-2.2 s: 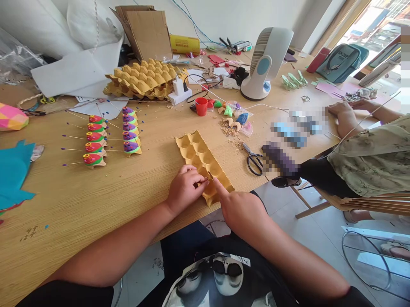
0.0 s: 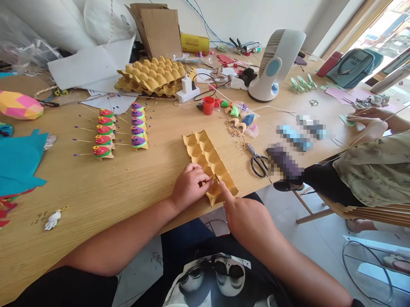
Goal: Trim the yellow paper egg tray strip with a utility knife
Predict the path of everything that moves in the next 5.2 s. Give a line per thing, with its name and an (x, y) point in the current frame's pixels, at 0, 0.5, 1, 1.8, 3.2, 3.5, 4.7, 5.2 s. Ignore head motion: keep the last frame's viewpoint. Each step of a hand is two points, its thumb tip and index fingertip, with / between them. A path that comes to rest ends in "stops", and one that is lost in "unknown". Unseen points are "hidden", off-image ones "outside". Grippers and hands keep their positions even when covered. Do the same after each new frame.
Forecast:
utility knife: (218, 180) (217, 177) (224, 186) (220, 182) (219, 181) (219, 182) stops
right hand: (232, 206)/(222, 181) (232, 207)/(222, 181) (240, 216)/(228, 189) (237, 211)/(223, 184) (234, 208)/(223, 183) (234, 207)/(223, 182) (241, 219)/(227, 190) (236, 214)/(226, 187)

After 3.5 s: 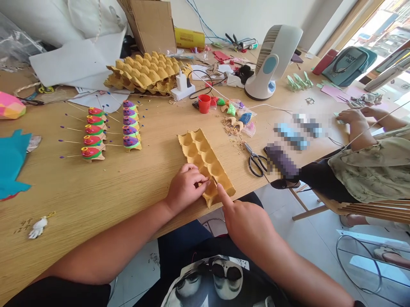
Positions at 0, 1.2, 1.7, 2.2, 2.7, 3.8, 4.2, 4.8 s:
right hand: (231, 208)/(219, 183) (238, 220)/(223, 191) (233, 215)/(222, 187) (231, 212)/(220, 185) (229, 207)/(218, 180) (227, 206)/(217, 179) (231, 213)/(217, 183) (232, 209)/(222, 182)

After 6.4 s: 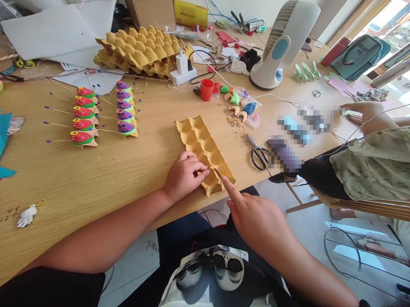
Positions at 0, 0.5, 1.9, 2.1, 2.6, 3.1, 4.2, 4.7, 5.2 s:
utility knife: (220, 176) (218, 174) (213, 168) (215, 169) (215, 169) (212, 164) (211, 165) (215, 171) (216, 171)
right hand: (233, 203)/(224, 177) (234, 203)/(223, 177) (225, 193)/(218, 170) (227, 193)/(219, 171) (227, 194)/(219, 170) (226, 191)/(217, 167) (229, 196)/(218, 170) stops

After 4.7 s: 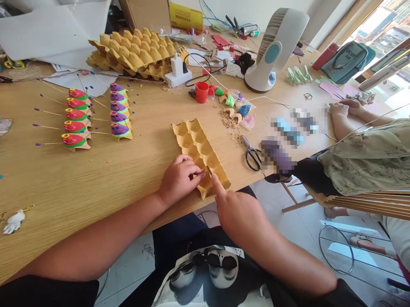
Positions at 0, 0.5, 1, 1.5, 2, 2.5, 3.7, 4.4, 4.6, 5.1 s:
utility knife: (210, 172) (211, 172) (208, 167) (216, 181) (215, 177) (211, 174) (210, 171) (212, 173) (215, 180) (217, 174)
right hand: (225, 201)/(214, 173) (225, 199)/(215, 173) (225, 198)/(215, 171) (234, 211)/(222, 184) (228, 206)/(219, 179) (227, 202)/(217, 177) (225, 197)/(214, 171) (226, 200)/(216, 174) (231, 208)/(219, 182) (230, 206)/(222, 179)

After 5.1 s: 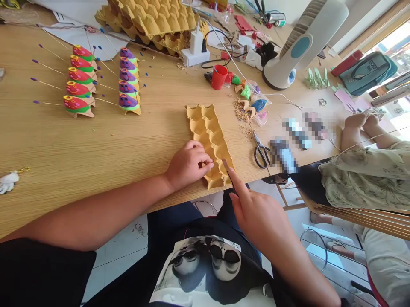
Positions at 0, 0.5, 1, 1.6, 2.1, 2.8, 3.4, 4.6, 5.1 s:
right hand: (236, 199)/(231, 171) (231, 195)/(226, 168) (231, 196)/(226, 169) (233, 198)/(227, 170) (232, 198)/(226, 170) (233, 198)/(226, 170) (236, 200)/(230, 174) (235, 194)/(227, 171) (229, 189)/(224, 165)

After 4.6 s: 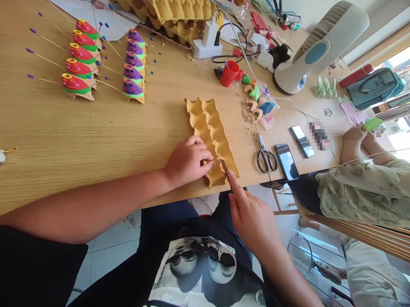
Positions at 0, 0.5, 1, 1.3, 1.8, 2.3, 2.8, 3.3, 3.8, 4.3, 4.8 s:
utility knife: (225, 168) (223, 164) (222, 163) (224, 166) (223, 164) (220, 157) (221, 157) (224, 165) (224, 164) (228, 161) (221, 159)
right hand: (235, 197)/(230, 172) (230, 191)/(227, 166) (230, 191)/(226, 166) (230, 192)/(227, 167) (230, 192)/(227, 166) (229, 189)/(226, 164) (230, 189)/(227, 164) (231, 191)/(227, 165) (233, 192)/(228, 166) (237, 190)/(231, 164) (231, 189)/(227, 163)

